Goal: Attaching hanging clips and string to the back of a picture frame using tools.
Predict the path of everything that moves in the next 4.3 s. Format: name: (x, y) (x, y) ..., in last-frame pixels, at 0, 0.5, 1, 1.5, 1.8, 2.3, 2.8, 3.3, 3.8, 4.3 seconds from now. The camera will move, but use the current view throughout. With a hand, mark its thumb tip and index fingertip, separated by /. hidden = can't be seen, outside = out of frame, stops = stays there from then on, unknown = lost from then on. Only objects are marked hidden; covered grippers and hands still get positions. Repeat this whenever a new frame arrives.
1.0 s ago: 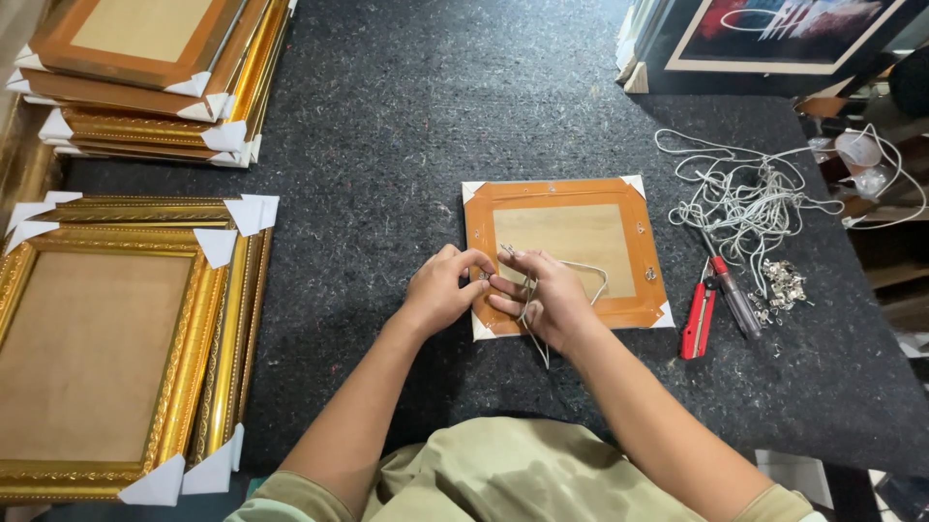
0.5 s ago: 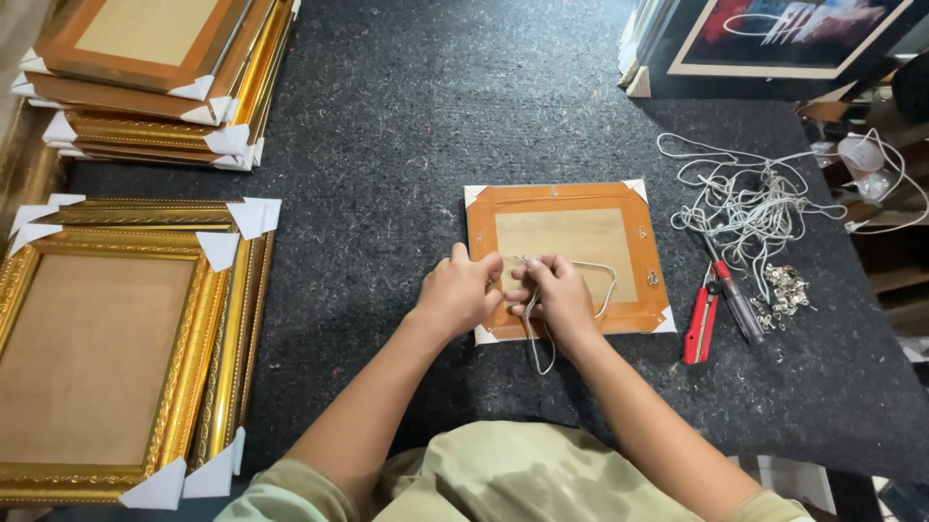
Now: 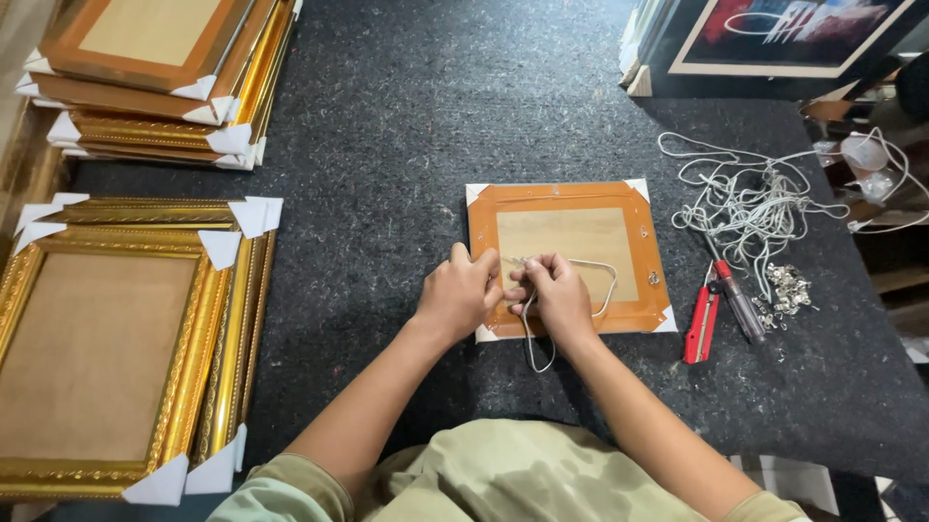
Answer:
short white string: (537, 307) (530, 310) (563, 310) stops
screwdriver shaft with red collar: (718, 264) (718, 264) (718, 264) (724, 269) (732, 265) (635, 239) (576, 222) (545, 243) (524, 246) (530, 246)
translucent dark screwdriver handle: (745, 312) (745, 312) (745, 312) (727, 310) (724, 320) (593, 282) (438, 256) (444, 269) (451, 271) (467, 276)
left hand: (492, 284)/(487, 276) (482, 285)/(485, 274) (481, 287)/(485, 277) (483, 292)/(488, 282) (483, 290)/(487, 276) (482, 273)/(492, 276) (441, 260)/(456, 266) (463, 279)/(449, 273) (463, 283)/(453, 278) (479, 289)/(475, 273)
right hand: (526, 261)/(524, 266) (523, 266)/(526, 265) (644, 275)/(644, 260) (710, 281)/(726, 266) (720, 280)/(738, 263) (600, 291)/(609, 257) (585, 207)/(580, 218) (549, 231)/(561, 223) (529, 231)/(545, 220) (537, 233)/(549, 224)

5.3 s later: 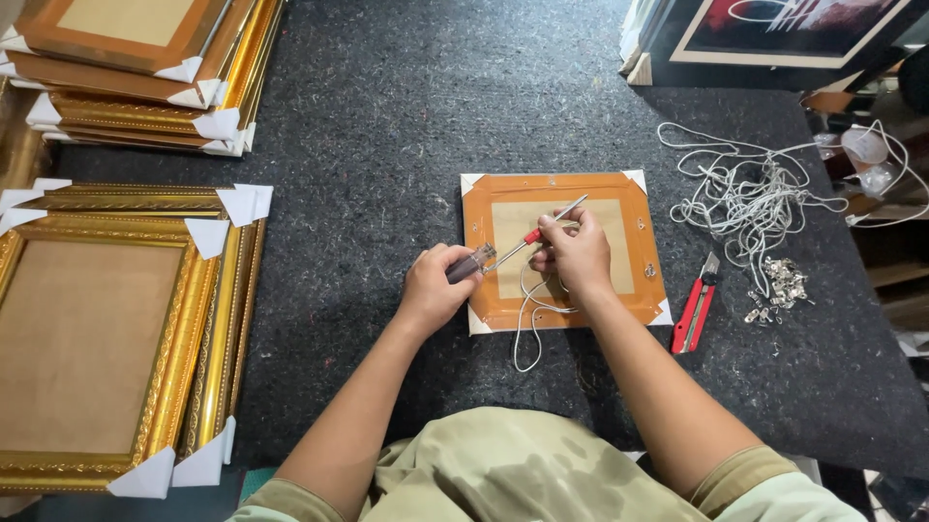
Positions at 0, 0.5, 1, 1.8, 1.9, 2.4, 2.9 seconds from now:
screwdriver shaft with red collar: (536, 233) (534, 237) (538, 238) (592, 211) (576, 211) (496, 228) (633, 199)
translucent dark screwdriver handle: (469, 264) (474, 267) (471, 265) (465, 264) (465, 264) (452, 264) (575, 248)
left hand: (480, 279)/(476, 262) (486, 282)/(478, 261) (482, 278)/(476, 261) (485, 276)/(476, 252) (486, 277)/(477, 251) (478, 276)/(473, 244) (468, 256)/(470, 233)
right hand: (541, 218)/(554, 213) (539, 221)/(551, 219) (541, 220)/(553, 226) (606, 203)/(608, 198) (593, 203)/(597, 198) (483, 237)/(487, 229) (613, 208)/(614, 200)

